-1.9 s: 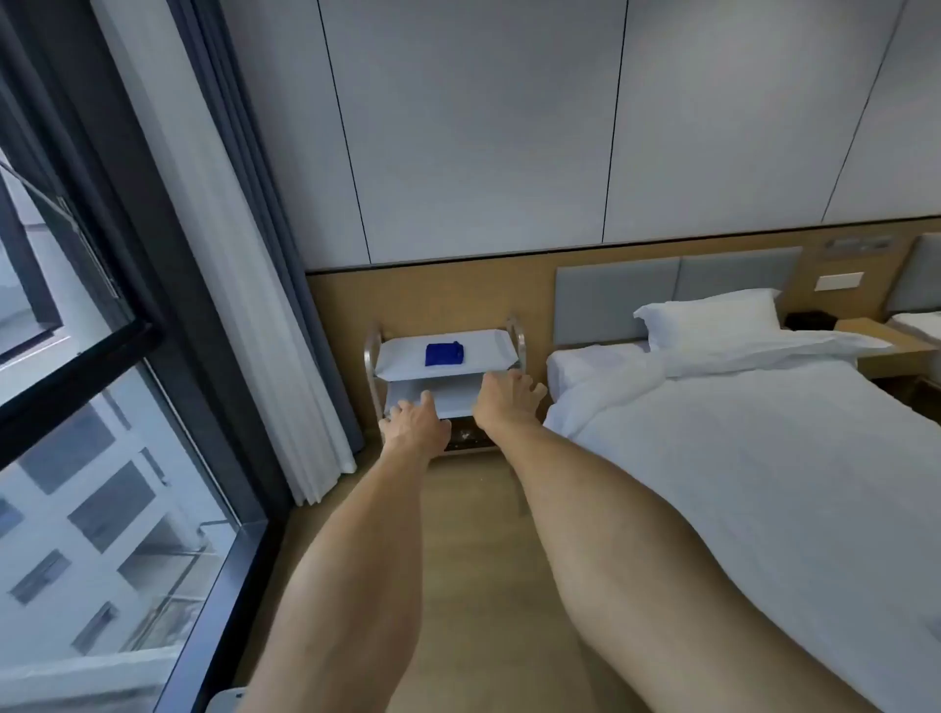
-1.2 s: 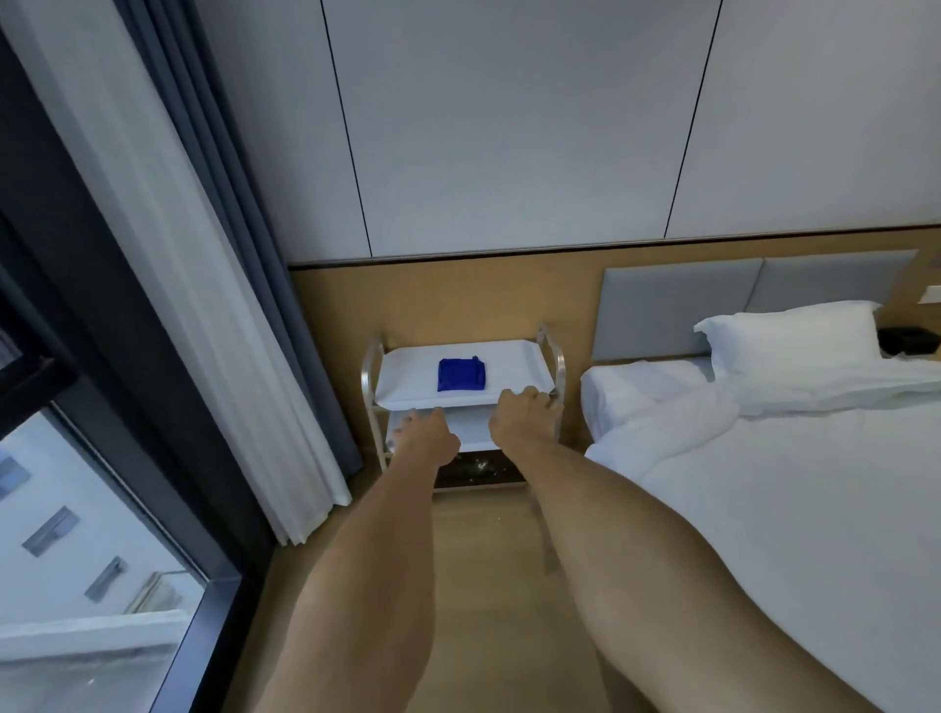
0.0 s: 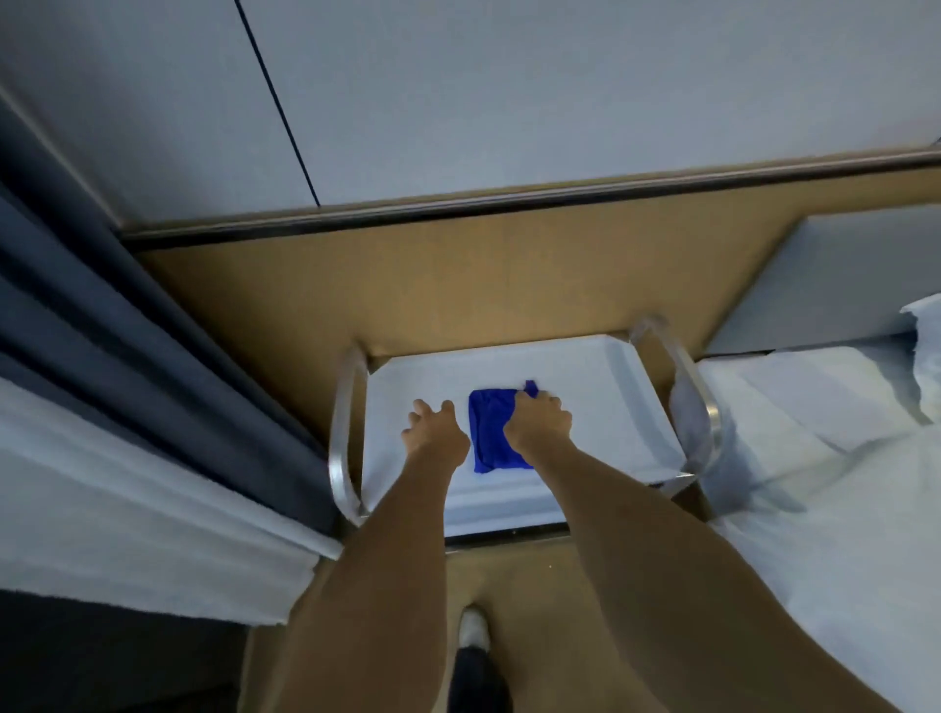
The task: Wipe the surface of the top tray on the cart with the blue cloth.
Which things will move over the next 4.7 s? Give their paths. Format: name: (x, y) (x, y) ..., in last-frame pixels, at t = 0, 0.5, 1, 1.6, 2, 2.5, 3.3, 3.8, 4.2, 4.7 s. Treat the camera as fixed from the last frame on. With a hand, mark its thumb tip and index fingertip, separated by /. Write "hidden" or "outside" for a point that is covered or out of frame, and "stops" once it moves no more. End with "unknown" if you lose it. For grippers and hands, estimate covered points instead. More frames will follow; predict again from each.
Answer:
blue cloth: (498, 428) (512, 425) (518, 391) (546, 438) (566, 422) (574, 364) (603, 451) (608, 369) (606, 358) (658, 463)
left hand: (448, 436)/(445, 404) (455, 424)/(444, 381) (464, 417)/(448, 371) (467, 406)/(452, 369) (515, 390)/(503, 350) (528, 395)/(506, 356) (548, 391)/(512, 355) (560, 390)/(524, 347) stops
right hand: (518, 421)/(522, 405) (489, 428)/(502, 406) (496, 390)/(510, 373) (530, 436)/(541, 413) (549, 415)/(559, 392) (558, 352)/(577, 340) (588, 433)/(610, 421) (595, 358)/(610, 344) (594, 348)/(609, 337) (653, 446)/(675, 447)

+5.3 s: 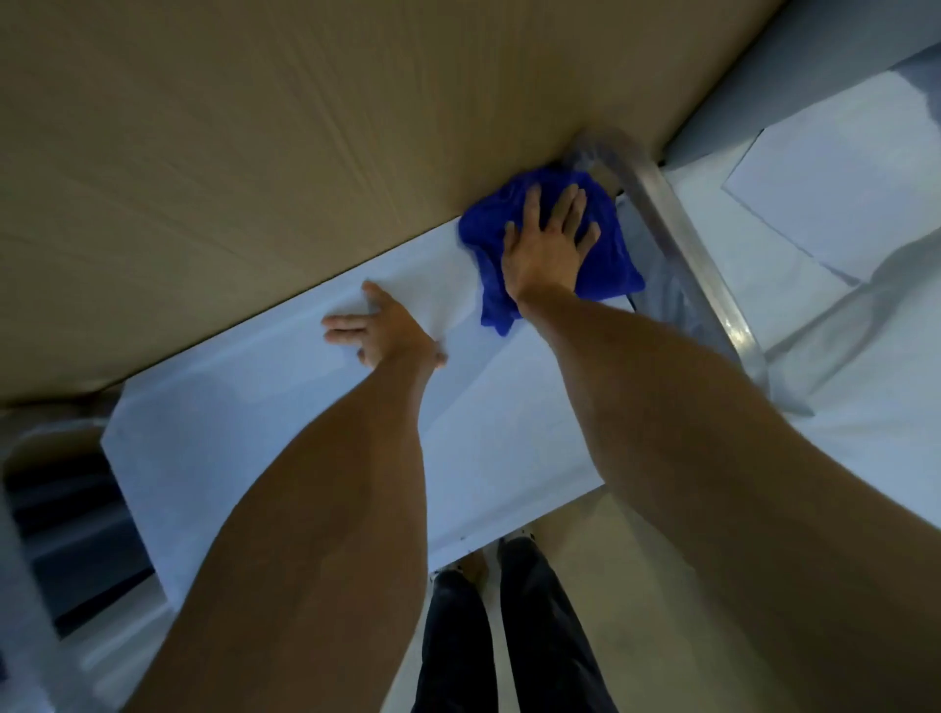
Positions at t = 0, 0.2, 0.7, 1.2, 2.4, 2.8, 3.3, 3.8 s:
blue cloth: (547, 245) (553, 253) (629, 428) (618, 419) (400, 415) (418, 523) (369, 415) (324, 347)
left hand: (449, 350)/(361, 284) (450, 351)/(362, 285) (452, 363)/(366, 291) (427, 378)/(370, 308) (325, 427)/(251, 385) (283, 471)/(156, 446) (279, 452)/(153, 435) (276, 450)/(147, 435)
right hand: (514, 229)/(544, 195) (519, 239)/(544, 205) (605, 414)/(642, 396) (572, 400)/(622, 375) (367, 445)/(366, 397) (391, 546)/(388, 499) (333, 428)/(339, 380) (281, 351)/(298, 306)

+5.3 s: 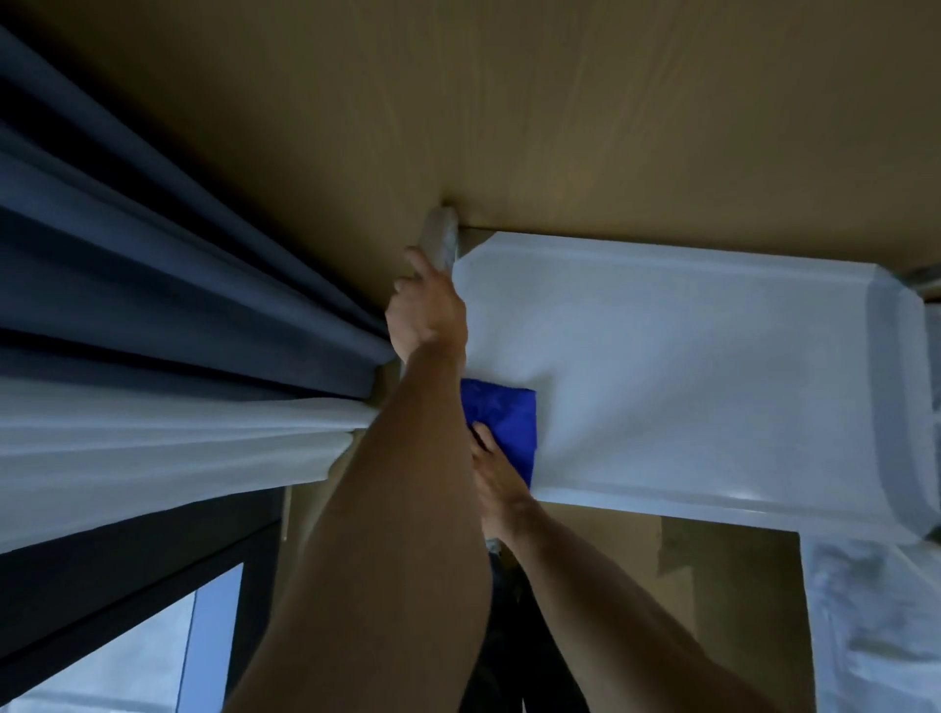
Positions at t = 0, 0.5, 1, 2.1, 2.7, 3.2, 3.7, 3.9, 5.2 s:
blue cloth: (497, 419) (561, 284) (526, 444) (588, 381) (616, 381) (623, 282) (519, 269) (524, 270) (514, 457)
left hand: (436, 277)/(401, 250) (436, 272)/(404, 254) (442, 278)/(403, 244) (506, 394)/(472, 300) (519, 394)/(482, 298) (508, 381)/(477, 295) (500, 377)/(473, 310) (518, 332)/(511, 293) (479, 321)/(484, 253)
right hand: (442, 488)/(428, 447) (524, 280)/(553, 248) (489, 451)/(504, 416) (554, 381)/(577, 355) (578, 373)/(604, 347) (587, 267)/(614, 245) (485, 287)/(478, 255) (512, 292)/(519, 253) (475, 498)/(479, 453)

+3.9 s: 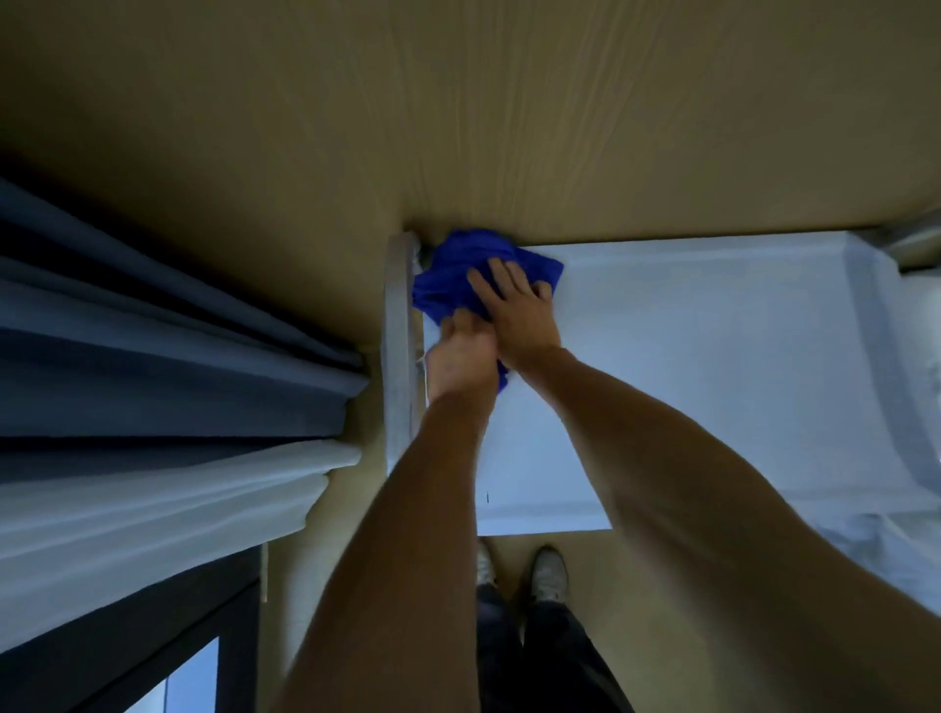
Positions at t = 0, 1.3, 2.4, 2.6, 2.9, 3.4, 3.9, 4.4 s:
blue cloth: (485, 290) (499, 496) (662, 462) (747, 445) (724, 449) (822, 445) outside outside
left hand: (487, 357)/(474, 316) (442, 352)/(437, 278) (572, 404)/(539, 374) (597, 413)/(539, 370) (643, 421)/(537, 376) (670, 409)/(631, 344) (769, 410)/(696, 347) (771, 405)/(701, 333)
right hand: (476, 314)/(478, 271) (461, 548)/(460, 497) (701, 477)/(724, 437) (785, 459)/(815, 425) (686, 446)/(733, 421) (799, 439)/(844, 422) (933, 428)/outside (938, 338)/outside

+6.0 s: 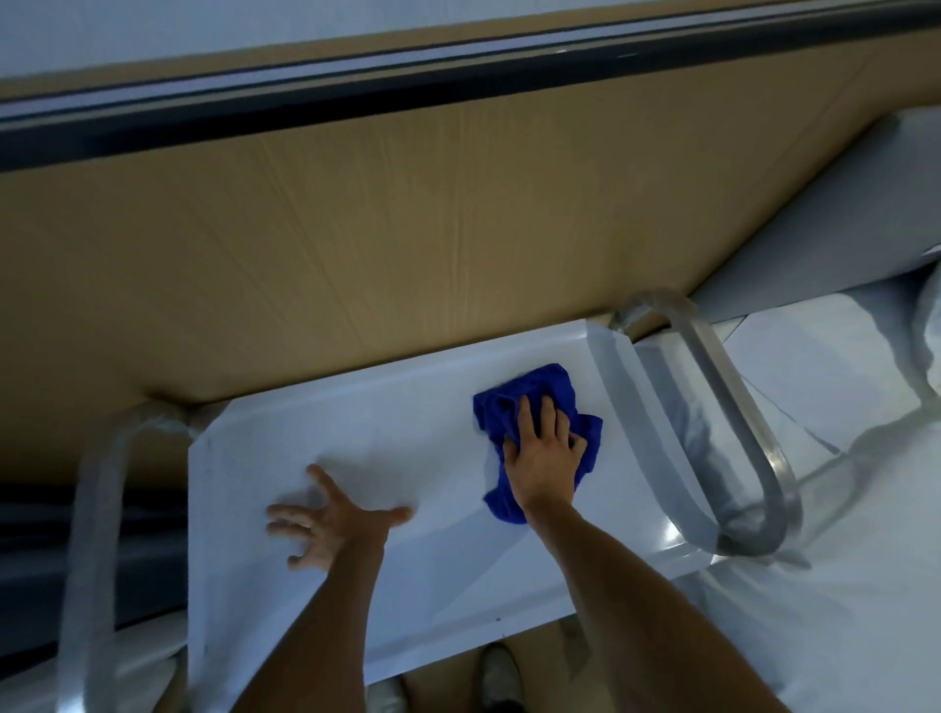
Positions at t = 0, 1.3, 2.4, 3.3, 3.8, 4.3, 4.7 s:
blue cloth: (535, 437) (328, 414) (597, 372) (150, 513) (216, 526) (319, 491) (542, 403)
left hand: (421, 497)/(307, 472) (312, 515)/(246, 514) (467, 453)/(419, 420) outside (15, 538)/outside (294, 536)/(202, 528) (303, 506)/(243, 509)
right hand: (509, 448)/(528, 412) (313, 429)/(299, 396) (571, 380)/(591, 344) (106, 552)/(106, 499) (204, 553)/(201, 501) (300, 520)/(304, 468) (523, 424)/(542, 379)

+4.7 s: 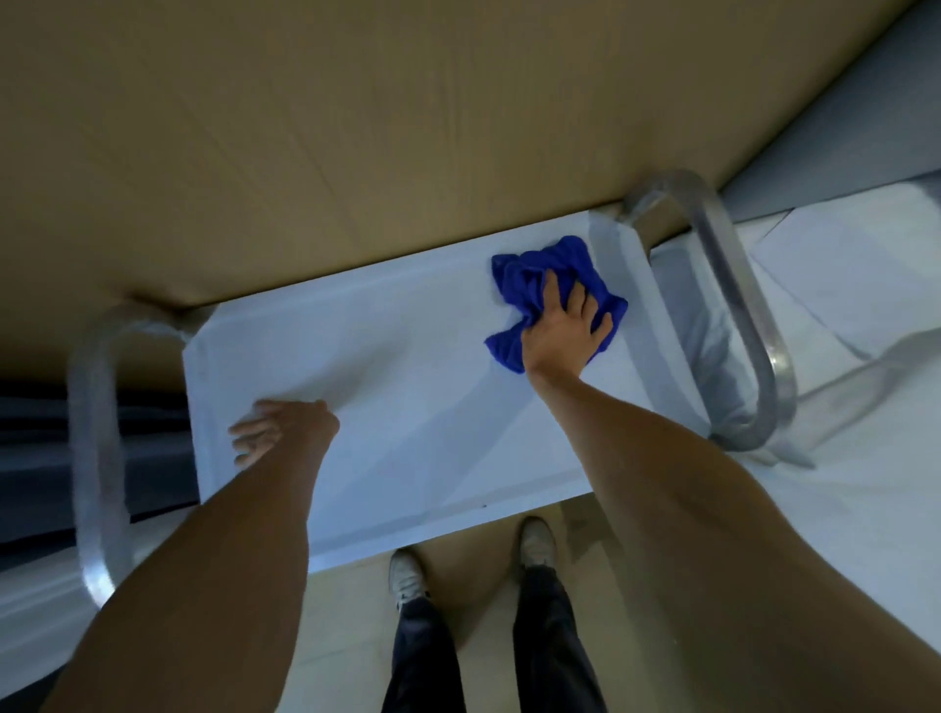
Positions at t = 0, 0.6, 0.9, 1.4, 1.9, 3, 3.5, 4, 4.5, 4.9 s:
blue cloth: (554, 300) (623, 294) (660, 327) (504, 398) (238, 483) (586, 398) (691, 376) (534, 487) (373, 544) (511, 522)
left hand: (315, 399)/(259, 400) (506, 400)/(423, 351) (508, 402)/(423, 351) (260, 412)/(221, 356) (111, 427)/(91, 434) (485, 420)/(450, 383) (483, 418)/(453, 384) (413, 467)/(416, 427) (290, 589)/(284, 559) (428, 562)/(416, 535)
right hand: (534, 321)/(556, 275) (601, 311)/(625, 267) (636, 343)/(665, 315) (474, 416)/(504, 374) (199, 530)/(214, 482) (567, 425)/(580, 376) (662, 419)/(688, 370) (509, 529)/(527, 480) (361, 574)/(360, 524) (502, 544)/(512, 503)

